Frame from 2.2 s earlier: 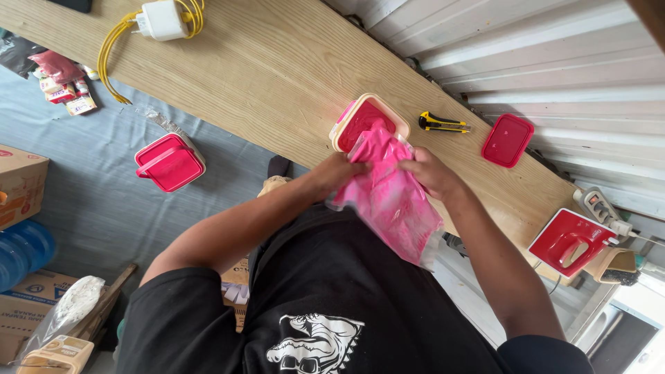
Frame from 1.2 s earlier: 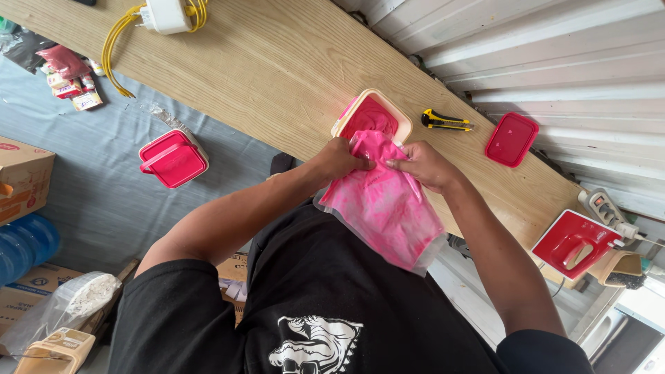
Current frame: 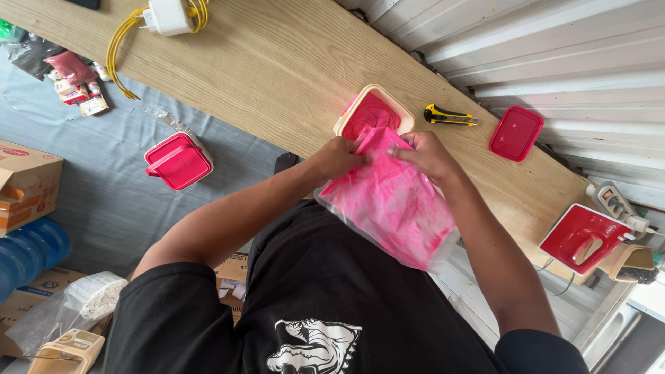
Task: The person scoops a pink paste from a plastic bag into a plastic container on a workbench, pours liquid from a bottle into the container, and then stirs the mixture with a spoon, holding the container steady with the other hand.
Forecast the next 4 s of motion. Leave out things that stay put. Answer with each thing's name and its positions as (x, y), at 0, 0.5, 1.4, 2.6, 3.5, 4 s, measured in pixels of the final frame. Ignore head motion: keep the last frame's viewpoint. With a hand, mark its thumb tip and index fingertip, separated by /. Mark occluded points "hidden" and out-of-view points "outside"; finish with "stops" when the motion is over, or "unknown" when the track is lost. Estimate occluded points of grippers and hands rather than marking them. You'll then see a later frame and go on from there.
clear plastic bag of pink paste: (389, 197) (390, 198) (401, 195) (400, 195) (403, 197) (408, 199)
left hand: (372, 158)/(366, 163) (364, 166)/(367, 163) (366, 166)/(373, 162) (359, 187)/(359, 187) (378, 179)/(374, 174) (380, 151)/(368, 162)
right hand: (389, 153)/(389, 150) (392, 168)/(391, 159) (403, 146)/(400, 147) (401, 148)/(403, 152) (404, 155)/(402, 150) (402, 150)/(399, 151)

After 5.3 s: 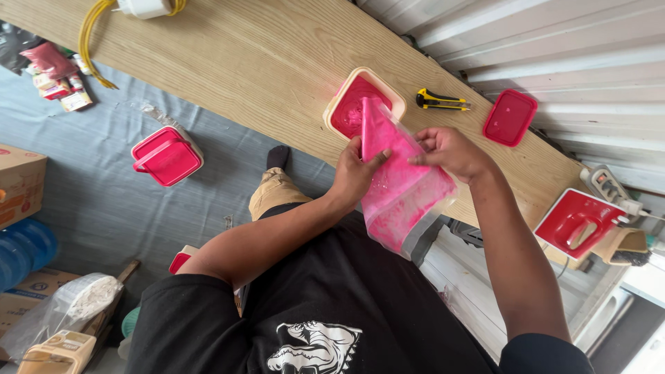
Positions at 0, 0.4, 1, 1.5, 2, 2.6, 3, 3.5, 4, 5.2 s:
clear plastic bag of pink paste: (399, 177) (410, 171) (414, 169) (451, 160) (447, 152) (455, 166) (456, 162) (444, 188) stops
left hand: (389, 151)/(383, 142) (408, 161)/(394, 142) (401, 166)/(411, 164) (413, 160)/(427, 158) (404, 143)/(420, 142) (396, 127)/(413, 141) (415, 135)/(425, 132) (426, 158)/(436, 162) (415, 144)/(425, 142) (412, 147)/(425, 156)
right hand: (410, 161)/(407, 142) (442, 155)/(435, 142) (422, 164)/(429, 134) (421, 228)/(430, 180) (442, 183)/(449, 170) (456, 215)/(438, 217) (444, 210)/(426, 207) (445, 175)/(478, 131) (424, 171)/(443, 151) (427, 165)/(428, 162)

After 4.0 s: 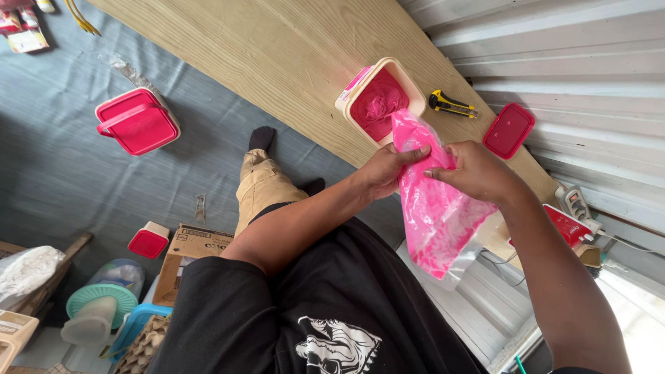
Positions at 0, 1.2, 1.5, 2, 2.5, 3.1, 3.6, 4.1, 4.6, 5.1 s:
clear plastic bag of pink paste: (439, 197) (439, 195) (441, 200) (444, 201) (434, 202) (418, 205) (401, 194) (393, 175) (495, 235) (516, 337)
left hand: (423, 148)/(432, 147) (418, 150)/(429, 161) (413, 140)/(419, 154) (413, 138)/(422, 142) (399, 117)/(417, 129) (386, 124)/(404, 129) (391, 154)/(398, 157) (393, 143)/(388, 138) (489, 240)/(491, 231) (508, 327)/(521, 336)
right hand: (428, 176)/(445, 158) (431, 170)/(430, 167) (431, 181)/(430, 177) (430, 178)/(431, 174) (424, 177)/(426, 174) (408, 183)/(413, 179) (415, 165)/(417, 167) (425, 173)/(430, 167) (404, 293)/(400, 285) (366, 345)/(361, 338)

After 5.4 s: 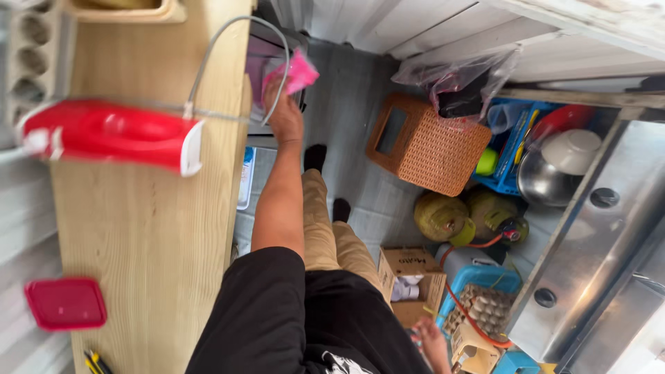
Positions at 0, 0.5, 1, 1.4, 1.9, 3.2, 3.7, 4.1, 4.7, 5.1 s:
clear plastic bag of pink paste: (292, 76) (258, 67) hidden hidden hidden hidden hidden hidden hidden hidden
open cream square container: outside outside outside outside outside (178, 328) (197, 301) (160, 338) outside outside
gray trash bin swing lid: (264, 62) (256, 86) (266, 91) (270, 118) stops
left hand: (289, 83)/(288, 63) (278, 90)/(254, 58) (307, 102)/(285, 74) (363, 174)/(354, 176) (232, 336)/(229, 342) outside outside/(151, 361) (148, 373)/(159, 367) (290, 359)/(285, 347) (376, 293)/(375, 277)
right hand: (415, 312)/(414, 305) (391, 302)/(400, 289) (404, 287)/(412, 270) (437, 224)/(433, 205) (381, 174)/(379, 165) (215, 298)/(199, 278) (220, 276)/(215, 266) (169, 309)/(180, 304) (311, 301)/(308, 289) (508, 354)/(515, 358)

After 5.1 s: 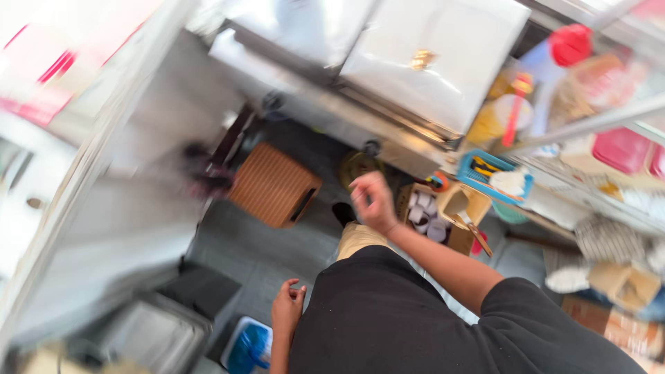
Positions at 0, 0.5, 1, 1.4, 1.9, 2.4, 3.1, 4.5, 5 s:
translucent oil bottle with red cap: (549, 59) (544, 51) outside outside outside outside outside outside outside
left hand: (303, 286)/(295, 280) (307, 228)/(299, 220) (303, 231)/(294, 224) (342, 157)/(314, 130) (236, 370)/outside outside outside outside outside
right hand: (359, 190)/(359, 186) (527, 62)/(589, 17) outside outside outside outside outside outside outside

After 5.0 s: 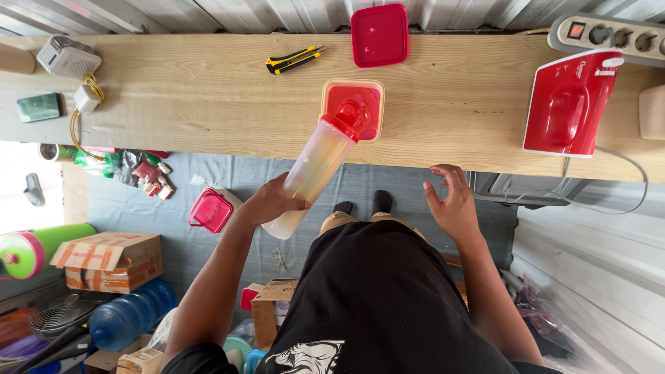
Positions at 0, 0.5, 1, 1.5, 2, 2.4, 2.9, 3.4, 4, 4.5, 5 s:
translucent oil bottle with red cap: (312, 175) (312, 174) (315, 172) (316, 169) (322, 150) (329, 151) (337, 162) (331, 165) (323, 157) (336, 163) (406, 290)
left hand: (308, 206)/(302, 180) (309, 206)/(302, 180) (313, 204)/(306, 178) (311, 202)/(307, 181) (318, 194)/(318, 157) (329, 194)/(323, 154) (335, 206)/(322, 175) (327, 202)/(317, 177) (324, 199)/(314, 164) (332, 201)/(322, 160) (379, 283)/(403, 248)
right hand: (426, 185)/(433, 169) (426, 185)/(433, 169) (401, 178)/(405, 158) (386, 177)/(388, 156) (337, 118)/(346, 76) (341, 112)/(333, 72) (361, 112)/(356, 95) (358, 104)/(352, 92) (340, 104)/(348, 81) (320, 166)/(356, 115) (372, 351)/(481, 326)

